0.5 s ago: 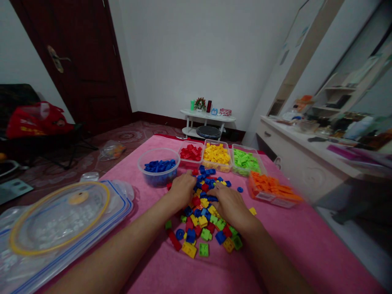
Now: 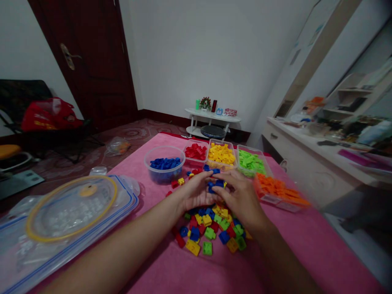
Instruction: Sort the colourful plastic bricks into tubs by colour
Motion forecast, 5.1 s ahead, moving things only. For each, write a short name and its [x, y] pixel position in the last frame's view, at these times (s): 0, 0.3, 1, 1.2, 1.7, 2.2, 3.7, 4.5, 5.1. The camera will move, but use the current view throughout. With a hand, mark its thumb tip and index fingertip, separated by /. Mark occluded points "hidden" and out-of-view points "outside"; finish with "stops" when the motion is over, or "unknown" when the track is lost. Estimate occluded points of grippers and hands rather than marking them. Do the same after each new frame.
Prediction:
first handful of blue bricks: [211, 187] [196, 168] hidden hidden hidden hidden hidden hidden hidden
left hand: [215, 174]/[221, 182] [204, 160]/[206, 164] [186, 177]/[195, 177] [185, 183]/[193, 183] [209, 187]/[209, 187] [214, 174]/[217, 177] [196, 186]/[202, 185] [199, 197]/[205, 196] [201, 180]/[204, 170]
right hand: [217, 185]/[212, 177] [222, 179]/[218, 176] [218, 197]/[204, 187] [216, 193]/[210, 188] [219, 184]/[218, 175] [229, 175]/[229, 171] [222, 194]/[214, 187] [225, 173]/[224, 170] [219, 181]/[219, 174]

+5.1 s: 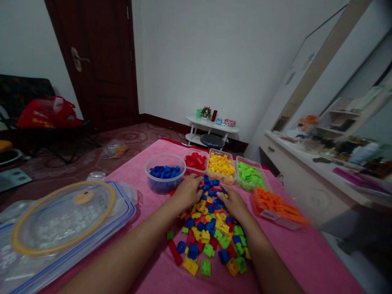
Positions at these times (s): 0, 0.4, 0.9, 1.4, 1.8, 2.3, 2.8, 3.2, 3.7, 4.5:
left hand: [201, 191]/[204, 181] [207, 190]/[207, 194] [201, 194]/[205, 183] [203, 199]/[203, 177] [204, 199]/[203, 180] [203, 198]/[207, 195] [205, 204]/[213, 199] [205, 191]/[207, 193] [225, 189]/[224, 199] [191, 192]/[197, 188]
right hand: [218, 193]/[218, 185] [221, 197]/[215, 194] [220, 195]/[214, 185] [205, 184]/[204, 180] [204, 186]/[200, 181] [221, 201]/[217, 200] [226, 216]/[221, 206] [214, 206]/[211, 201] [208, 199]/[209, 189] [207, 205]/[202, 198]

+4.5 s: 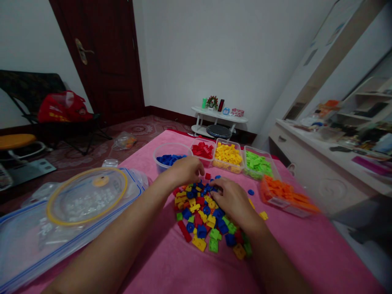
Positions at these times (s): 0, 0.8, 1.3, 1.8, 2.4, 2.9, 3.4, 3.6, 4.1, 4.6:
first handful of blue bricks: hidden hidden [221, 179] [182, 147] hidden hidden hidden hidden hidden hidden
left hand: [199, 179]/[204, 175] [197, 187]/[203, 185] [220, 162]/[229, 177] [195, 143]/[194, 147] [198, 157]/[200, 155] [189, 181]/[191, 178] unknown
right hand: [215, 191]/[209, 185] [251, 191]/[244, 188] [223, 181]/[217, 169] [204, 190]/[201, 183] [193, 203]/[192, 203] [221, 188]/[219, 186] [208, 184]/[205, 182] [212, 187]/[208, 185] [225, 185]/[218, 180] [214, 191]/[205, 189]

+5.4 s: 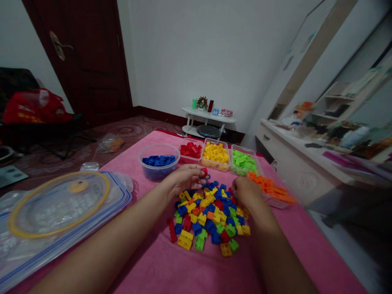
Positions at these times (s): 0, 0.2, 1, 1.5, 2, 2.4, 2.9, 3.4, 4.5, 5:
handful of red bricks: [203, 171] [207, 175] [198, 150] hidden hidden hidden hidden hidden hidden hidden
second handful of blue bricks: hidden hidden hidden hidden [224, 175] [222, 185] [228, 182] [214, 176] hidden hidden
left hand: [207, 175]/[205, 172] [209, 174]/[208, 175] [204, 146]/[205, 150] [207, 160]/[211, 159] unknown
right hand: [238, 189]/[235, 190] [232, 180]/[229, 181] [227, 166]/[225, 168] [216, 180]/[213, 175] [221, 177]/[218, 173] [220, 186]/[218, 183] [223, 181]/[222, 183] [214, 169]/[211, 169] [203, 187]/[193, 182] [202, 188]/[197, 187]

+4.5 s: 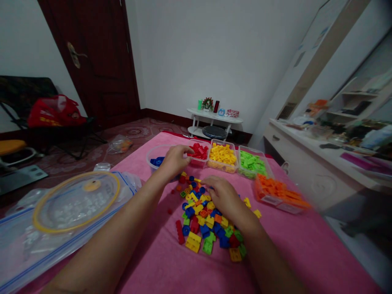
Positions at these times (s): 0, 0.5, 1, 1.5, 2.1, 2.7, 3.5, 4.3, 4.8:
third handful of blue bricks: hidden hidden hidden [221, 179] [209, 179] hidden hidden hidden hidden
left hand: [190, 159]/[193, 155] [193, 186]/[196, 184] [195, 179]/[195, 178] [210, 174]/[212, 174] [216, 167]/[218, 173] [192, 156]/[196, 154] [211, 194]/[218, 194] [196, 197]/[199, 193] [197, 194]/[198, 189]
right hand: [210, 189]/[200, 184] [209, 190]/[204, 188] [200, 197]/[197, 193] [217, 182]/[212, 180] [220, 177]/[218, 173] [235, 189]/[230, 188] [232, 189]/[227, 186] [217, 184]/[213, 183] [212, 182]/[204, 178]

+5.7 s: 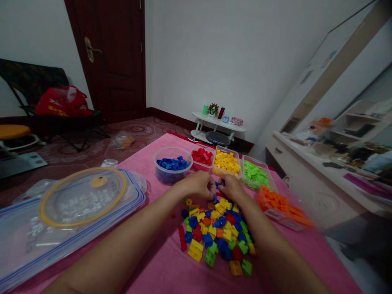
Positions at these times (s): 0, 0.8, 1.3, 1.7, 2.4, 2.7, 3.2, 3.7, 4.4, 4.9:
pile of mixed colourful bricks: [216, 230] [216, 230] [216, 230] [226, 222] [217, 219] [226, 223] [217, 224] [219, 213] stops
fourth handful of blue bricks: [219, 185] [208, 184] hidden hidden hidden hidden hidden hidden hidden hidden
left hand: [210, 197]/[213, 196] [217, 171]/[218, 176] [196, 153]/[196, 153] [205, 161]/[208, 160] [206, 191]/[209, 188] [210, 233]/[207, 195] [221, 195]/[217, 185] [212, 183]/[215, 184] stops
right hand: [222, 186]/[220, 185] [222, 174]/[222, 177] [206, 196]/[202, 191] [186, 248]/[181, 230] [224, 228]/[224, 209] [252, 227]/[253, 214] [230, 201]/[228, 193] [238, 184]/[233, 176] [237, 189]/[234, 186] [241, 194]/[237, 191]

